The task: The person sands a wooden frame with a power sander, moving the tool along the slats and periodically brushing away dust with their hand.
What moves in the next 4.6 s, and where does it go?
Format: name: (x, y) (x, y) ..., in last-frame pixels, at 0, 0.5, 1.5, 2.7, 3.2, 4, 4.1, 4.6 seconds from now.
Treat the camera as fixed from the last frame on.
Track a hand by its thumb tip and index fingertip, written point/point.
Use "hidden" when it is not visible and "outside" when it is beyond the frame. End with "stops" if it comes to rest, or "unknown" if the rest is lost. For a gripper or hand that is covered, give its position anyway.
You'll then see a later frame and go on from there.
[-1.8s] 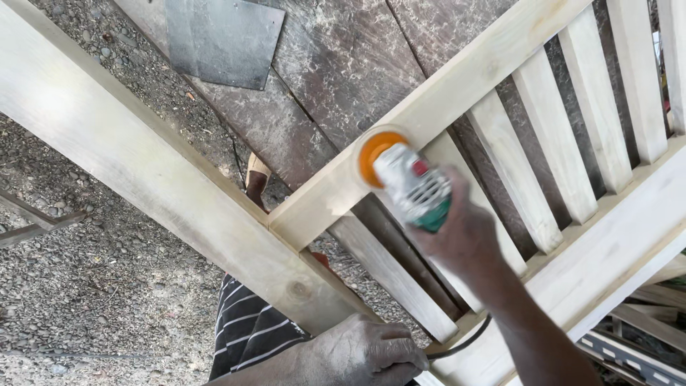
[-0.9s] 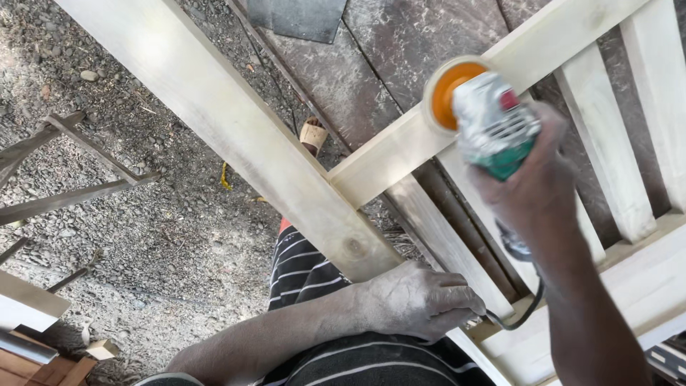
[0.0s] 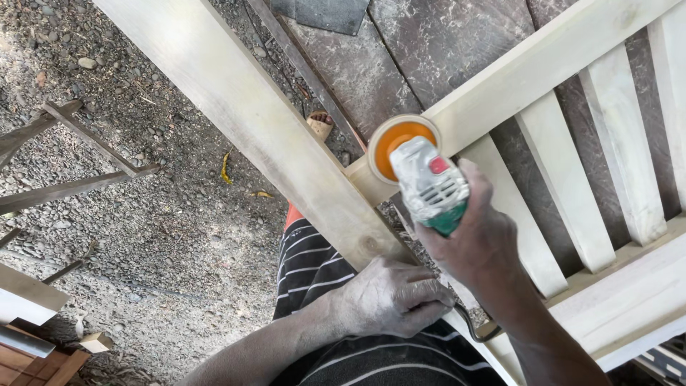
green corded angle grinder with orange sanding disc: (435, 199) (431, 203) outside outside (639, 58) (460, 92) (422, 115) outside
left hand: (444, 311)/(445, 302) (444, 306)/(439, 294) (475, 306)/(483, 300) (495, 244)/(501, 230) (482, 261)/(493, 248) (423, 258)/(430, 244) (409, 255)/(415, 240) (267, 190)/(267, 172)
right hand: (418, 217)/(467, 166) (414, 223)/(464, 172) (645, 130)/outside outside (607, 81)/outside (441, 124)/(497, 51) (413, 148)/(454, 72) outside

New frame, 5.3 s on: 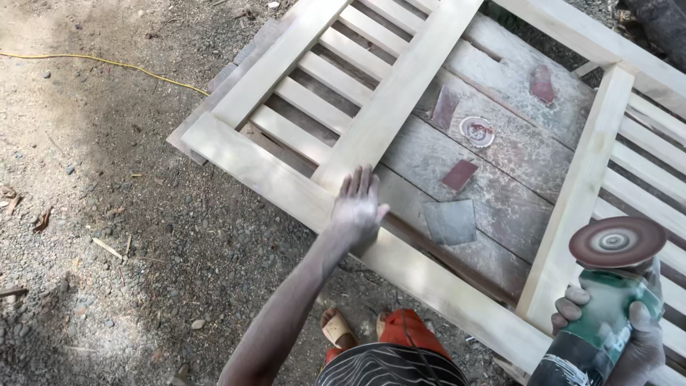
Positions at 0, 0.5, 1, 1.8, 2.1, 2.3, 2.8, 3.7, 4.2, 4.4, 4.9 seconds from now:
green corded angle grinder with orange sanding disc: (609, 308) (583, 348) (546, 309) (381, 245) (371, 238) (347, 236) (337, 219) (345, 243) (341, 326) (336, 339) (334, 265)
left hand: (386, 208)/(372, 173) (401, 159)/(391, 125) (331, 160)/(316, 128) (325, 202)/(350, 175) (307, 206)/(339, 185) (299, 205)/(325, 189) (279, 218)/(302, 211) (274, 208)/(301, 189) (275, 237)/(308, 217) (308, 219)/(335, 191) (333, 219)/(355, 186)
right hand: (640, 308)/(601, 278) (607, 356)/(578, 339) (553, 307)/(544, 298) (398, 232)/(398, 228) (364, 227)/(387, 230) (335, 231)/(371, 224) (319, 219)/(359, 211) (336, 234)/(362, 241) (334, 309)/(361, 341) (334, 317)/(363, 352) (317, 256)/(355, 271)

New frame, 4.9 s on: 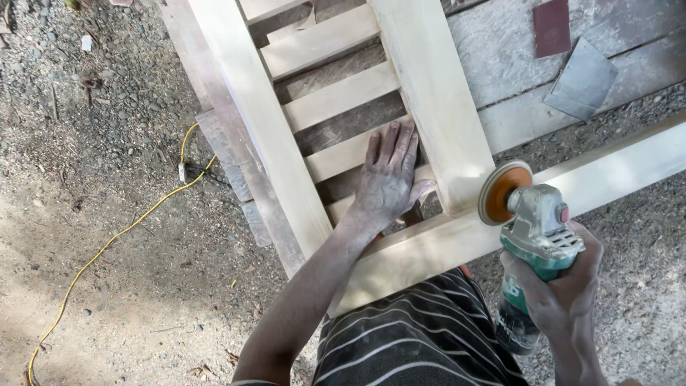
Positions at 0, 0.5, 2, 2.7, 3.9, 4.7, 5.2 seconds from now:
green corded angle grinder with orange sanding disc: (536, 244) (472, 217) (497, 174) (474, 169) (420, 189) (452, 169) (475, 164)
left hand: (433, 187)/(411, 131) (415, 229)/(407, 200) (525, 193)/(536, 177) (506, 174)/(509, 158) (441, 196)/(450, 174) (476, 178)/(468, 155) (505, 172)/(507, 153)
right hand: (509, 255)/(561, 226) (451, 235)/(491, 196) (518, 200)/(503, 136) (496, 185)/(465, 140) (445, 196)/(407, 156) (477, 175)/(446, 130) (497, 176)/(469, 132)

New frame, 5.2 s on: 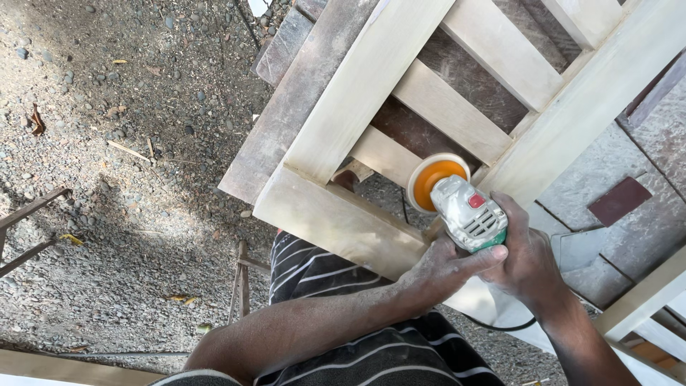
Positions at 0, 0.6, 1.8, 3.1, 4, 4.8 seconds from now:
green corded angle grinder with orange sanding disc: (474, 221) (465, 199) (419, 201) (492, 190) (474, 116) (492, 150)
left hand: (502, 253)/(498, 238) (486, 235)/(483, 217) (450, 227)/(449, 223) (525, 224)/(501, 206) (507, 141)/(486, 138) (522, 175)/(490, 175)
right hand: (473, 245)/(500, 195) (460, 231)/(496, 174) (422, 220)/(453, 171) (466, 236)/(524, 164) (456, 152)/(509, 91) (462, 195)/(527, 125)

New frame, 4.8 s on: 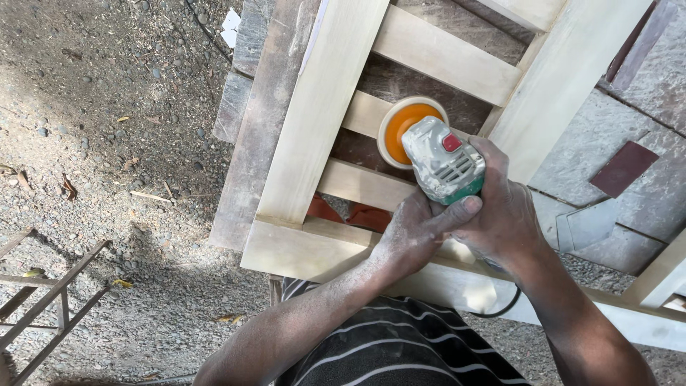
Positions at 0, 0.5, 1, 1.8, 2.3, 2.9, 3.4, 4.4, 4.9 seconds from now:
green corded angle grinder with orange sanding disc: (449, 172) (480, 178) (462, 161) (431, 168) (429, 168) (418, 177) (427, 173) (543, 160) (507, 136)
left hand: (473, 203)/(459, 191) (505, 211)/(494, 185) (478, 195)/(475, 176) (447, 201)/(435, 188) (444, 201)/(428, 193) (436, 208)/(435, 194) (452, 204)/(447, 191) (415, 200)/(406, 140) (476, 210)/(459, 180)
right hand: (431, 219)/(479, 142) (454, 215)/(511, 151) (435, 199)/(492, 135) (411, 214)/(458, 142) (405, 208)/(462, 146) (409, 202)/(455, 151) (413, 208)/(455, 146) (507, 178)/(575, 139) (477, 164)/(540, 115)

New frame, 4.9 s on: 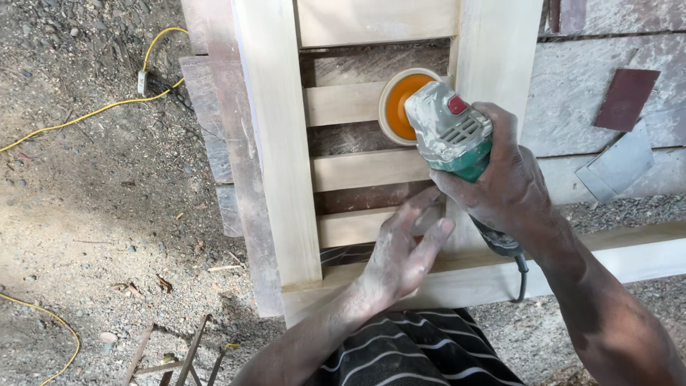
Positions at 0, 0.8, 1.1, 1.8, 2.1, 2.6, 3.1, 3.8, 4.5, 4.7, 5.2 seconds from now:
green corded angle grinder with orange sanding disc: (457, 139) (381, 126) (397, 124) (369, 121) (364, 141) (433, 138) (431, 135) (427, 135) (405, 153) (432, 143) (420, 70)
left hand: (446, 227)/(433, 191) (393, 157)/(396, 140) (407, 154)/(408, 135) (377, 146)/(382, 131) (374, 165)/(377, 149) (445, 161)/(431, 150) (442, 161)/(424, 156) (438, 160)/(422, 157) (419, 175)/(410, 159) (440, 170)/(423, 161) (421, 86)/(408, 110)
right hand: (439, 176)/(481, 108) (377, 174)/(404, 95) (385, 164)/(419, 91) (365, 175)/(399, 93) (364, 187)/(392, 108) (415, 168)/(465, 110) (409, 166)/(467, 114) (404, 167)/(463, 117) (392, 185)/(438, 128) (407, 174)/(467, 113) (395, 100)/(453, 40)

